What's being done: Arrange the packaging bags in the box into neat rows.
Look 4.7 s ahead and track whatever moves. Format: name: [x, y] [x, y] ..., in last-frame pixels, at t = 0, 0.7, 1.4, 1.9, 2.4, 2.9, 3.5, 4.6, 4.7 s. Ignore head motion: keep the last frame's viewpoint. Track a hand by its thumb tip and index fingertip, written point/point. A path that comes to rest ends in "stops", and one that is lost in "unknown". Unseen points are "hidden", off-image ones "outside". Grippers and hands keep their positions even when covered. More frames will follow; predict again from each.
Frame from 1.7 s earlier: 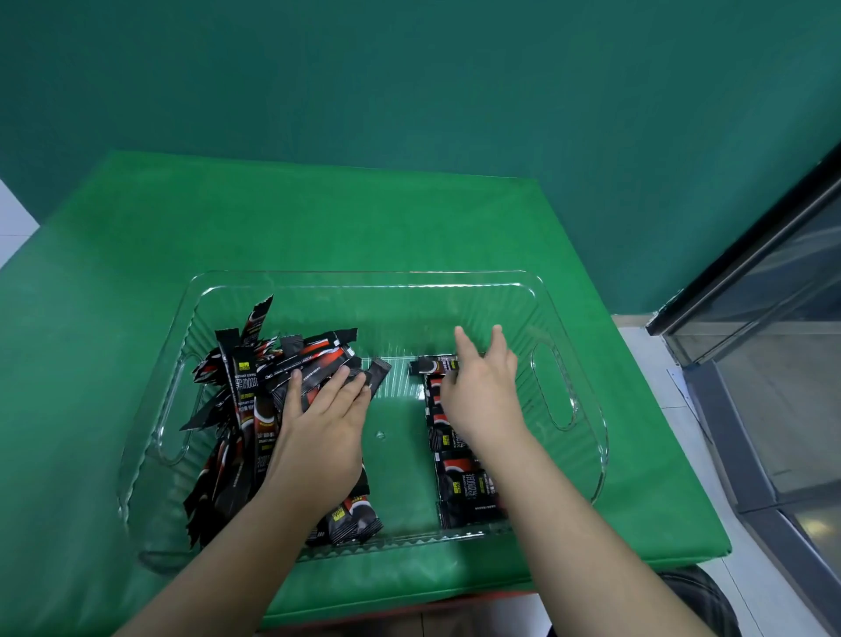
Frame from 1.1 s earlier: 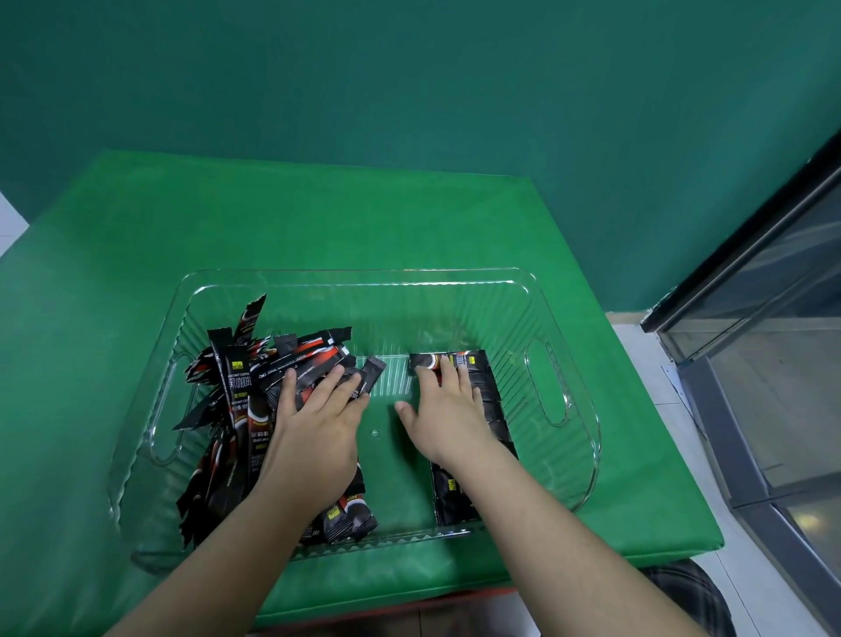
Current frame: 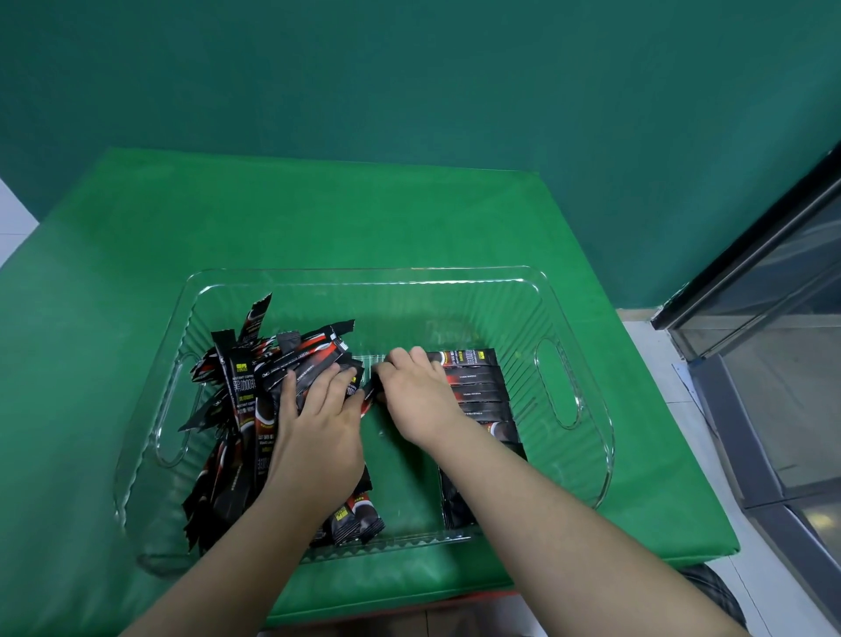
black and red coffee sachet: [371, 390] [437, 368] [449, 375] [448, 376] [452, 377] [462, 375] stops
black and red coffee sachet: hidden hidden hidden hidden hidden hidden hidden [379, 393] [399, 402]
left hand: [348, 422]/[347, 402] [341, 431]/[344, 395] [345, 424]/[342, 402] [343, 425]/[342, 400] [340, 430]/[344, 398] [344, 424]/[343, 400] [342, 424]/[344, 396] [337, 437]/[349, 395] [332, 444]/[347, 398]
right hand: [394, 384]/[379, 366] [443, 368]/[455, 354] [395, 412]/[414, 364] [415, 403]/[440, 377] [428, 403]/[459, 383] [394, 405]/[412, 361] [404, 401]/[423, 366] [399, 369]/[396, 372] [428, 369]/[421, 367]

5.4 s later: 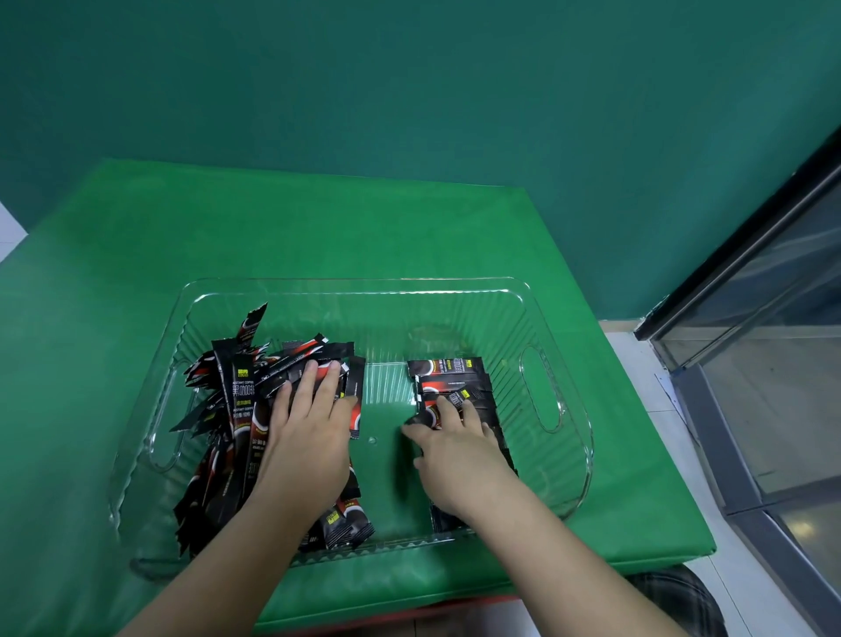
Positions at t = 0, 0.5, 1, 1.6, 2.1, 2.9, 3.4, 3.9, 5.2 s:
black and red coffee sachet: hidden hidden hidden [333, 353] [338, 357] [432, 430] [458, 420] stops
left hand: [318, 455]/[336, 411] [321, 450]/[336, 411] [321, 447]/[336, 409] [325, 437]/[336, 408] [327, 434]/[335, 407] [320, 448]/[333, 410] [321, 447]/[333, 409] [323, 443]/[334, 407] [317, 455]/[325, 386]
right hand: [435, 461]/[405, 416] [414, 450]/[416, 399] [446, 424]/[449, 363] [405, 399]/[399, 354] [355, 365]/[347, 346] [444, 444]/[435, 380] [397, 463]/[414, 413] [408, 455]/[426, 403] [357, 396]/[365, 380]

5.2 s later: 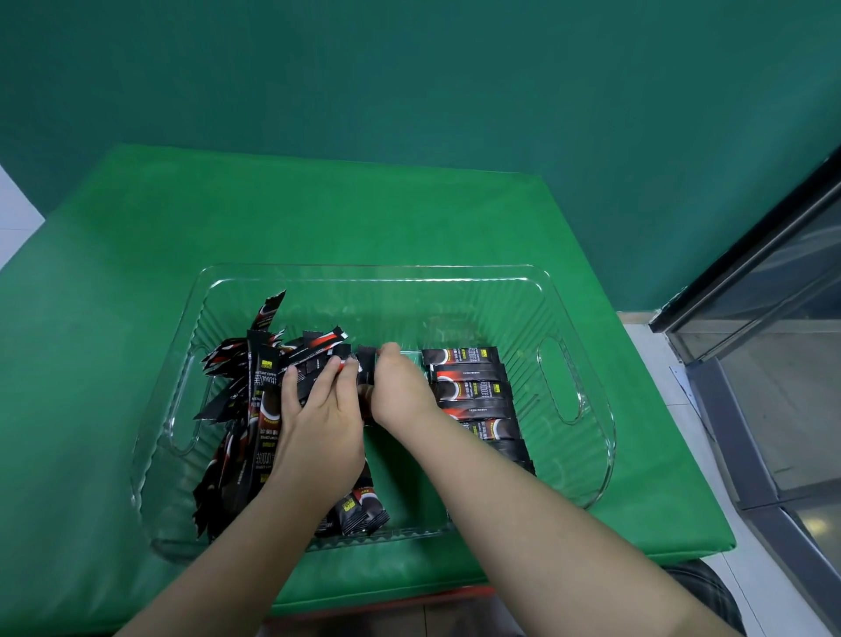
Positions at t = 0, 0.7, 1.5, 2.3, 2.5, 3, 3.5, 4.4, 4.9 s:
black and red coffee sachet: [367, 382] [403, 379] [461, 417] [448, 421] hidden hidden hidden [480, 436] [480, 436]
black and red coffee sachet: [315, 347] [315, 347] [315, 347] [315, 347] [315, 347] [331, 345] [449, 384] [487, 451] [487, 451]
left hand: [332, 442]/[339, 373] [336, 443]/[339, 375] [337, 436]/[341, 373] [336, 443]/[341, 377] [337, 443]/[342, 378] [346, 438]/[346, 379] [348, 413]/[347, 357] [351, 412]/[348, 358] [343, 409]/[343, 356]
right hand: [372, 384]/[379, 368] [410, 368]/[413, 384] [494, 423]/[464, 397] [458, 424]/[436, 401] [395, 388]/[382, 355] [376, 348]/[362, 326] [438, 374]/[436, 364] [381, 482]/[387, 456] [392, 495]/[398, 500]

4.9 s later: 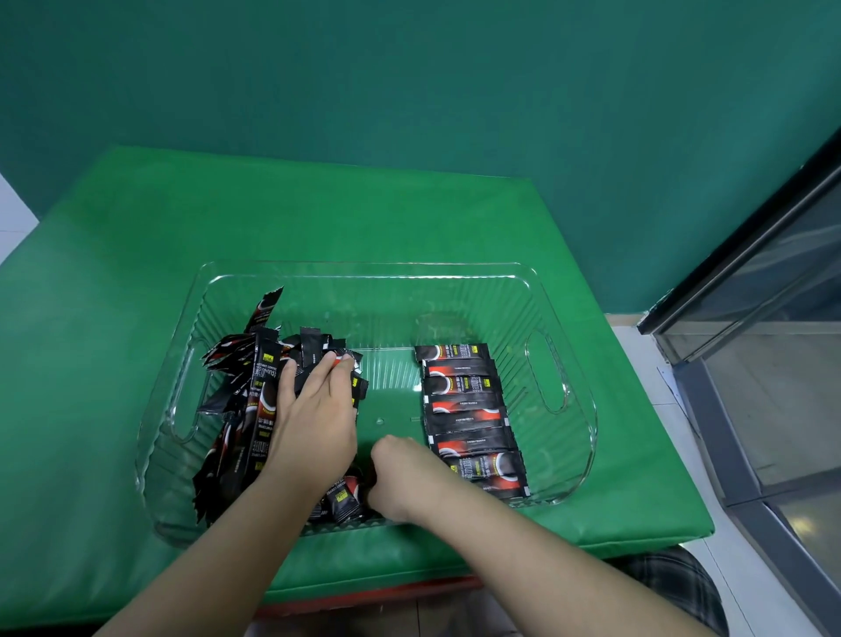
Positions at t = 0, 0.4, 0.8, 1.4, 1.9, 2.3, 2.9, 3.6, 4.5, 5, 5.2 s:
black and red coffee sachet: [367, 489] [424, 448] [442, 463] [451, 470] [487, 466] hidden hidden hidden hidden hidden hidden
black and red coffee sachet: hidden hidden hidden hidden [354, 444] [413, 430] [462, 474] stops
left hand: [337, 403]/[338, 351] [335, 401]/[337, 348] [335, 403]/[337, 351] [335, 402]/[337, 352] [347, 387]/[340, 344] stops
right hand: [385, 485]/[392, 488] [454, 439]/[444, 433] [466, 456]/[415, 429] [446, 471]/[406, 457] [349, 435]/[355, 423] [428, 422]/[423, 435] [482, 473]/[465, 461] [476, 458]/[468, 449] [476, 450]/[457, 440] [491, 456]/[472, 444] [491, 456]/[475, 448]

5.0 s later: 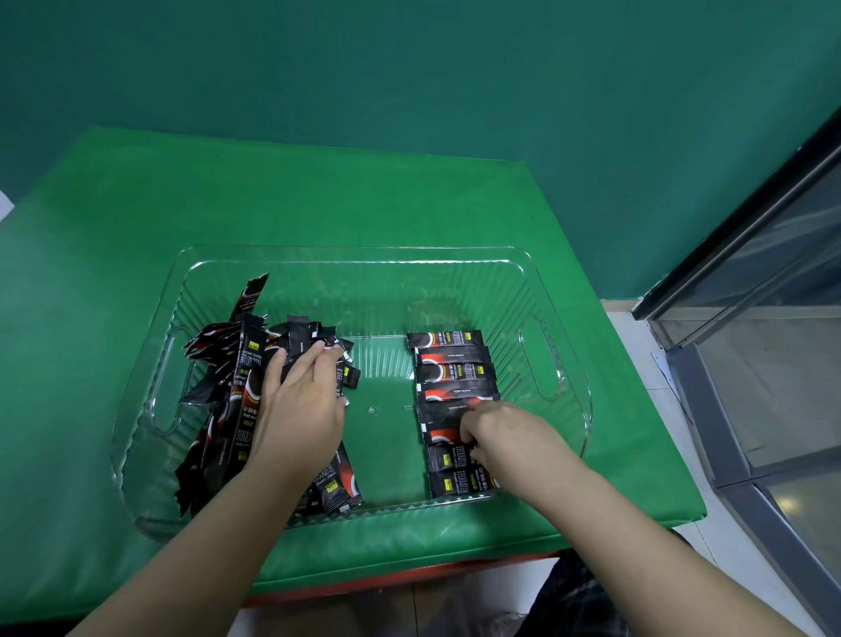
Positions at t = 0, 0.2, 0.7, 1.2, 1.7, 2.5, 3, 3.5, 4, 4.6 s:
black and red coffee sachet: hidden hidden hidden hidden [350, 379] [345, 367] [379, 359] [431, 337] [443, 334] [446, 332]
left hand: [337, 379]/[328, 329] [337, 379]/[328, 329] [337, 378]/[328, 329] [337, 381]/[330, 332] [329, 399]/[340, 361] [339, 438]/[330, 387] [339, 428]/[332, 377] [339, 430]/[331, 384] [337, 431]/[331, 391] [339, 424]/[331, 393]
right hand: [484, 444]/[466, 432] [484, 444]/[469, 435] [452, 449]/[427, 450] [451, 443]/[400, 438] [436, 401]/[395, 387] [353, 382]/[354, 349] [409, 369]/[407, 355] [457, 364]/[448, 321] [391, 375]/[415, 332] [383, 374]/[405, 330]

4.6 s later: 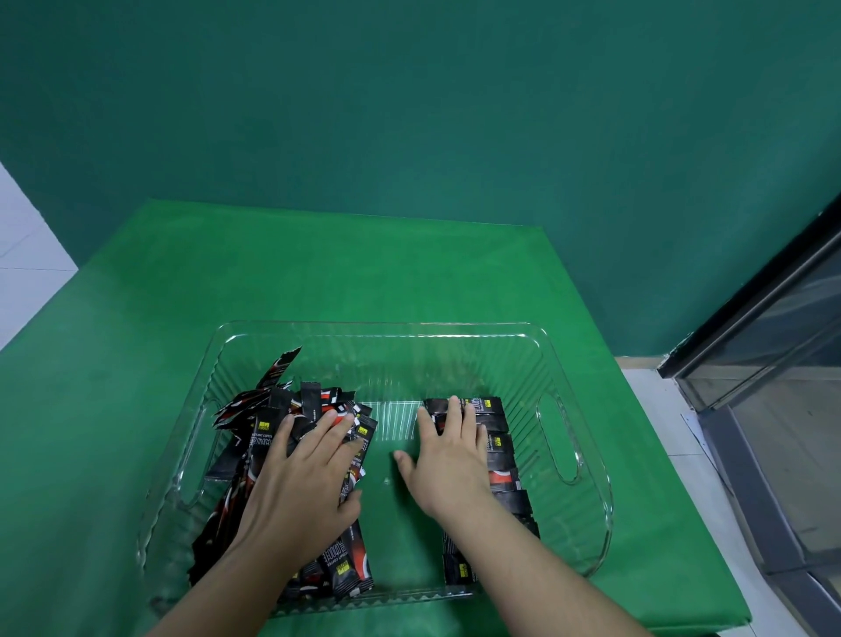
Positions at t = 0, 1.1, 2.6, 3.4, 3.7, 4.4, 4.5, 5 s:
black and red coffee sachet: [359, 448] [426, 431] [467, 424] stops
black and red coffee sachet: hidden hidden hidden hidden hidden [360, 436] [359, 438] [364, 455]
left hand: [354, 496]/[348, 461] [352, 507]/[340, 432] stops
right hand: [399, 444]/[423, 398] [469, 421]/[453, 410] [420, 451]/[446, 409] [430, 441]/[465, 409] [417, 447]/[439, 403] [375, 451]/[363, 415] [364, 450]/[361, 416] [388, 445]/[374, 447]

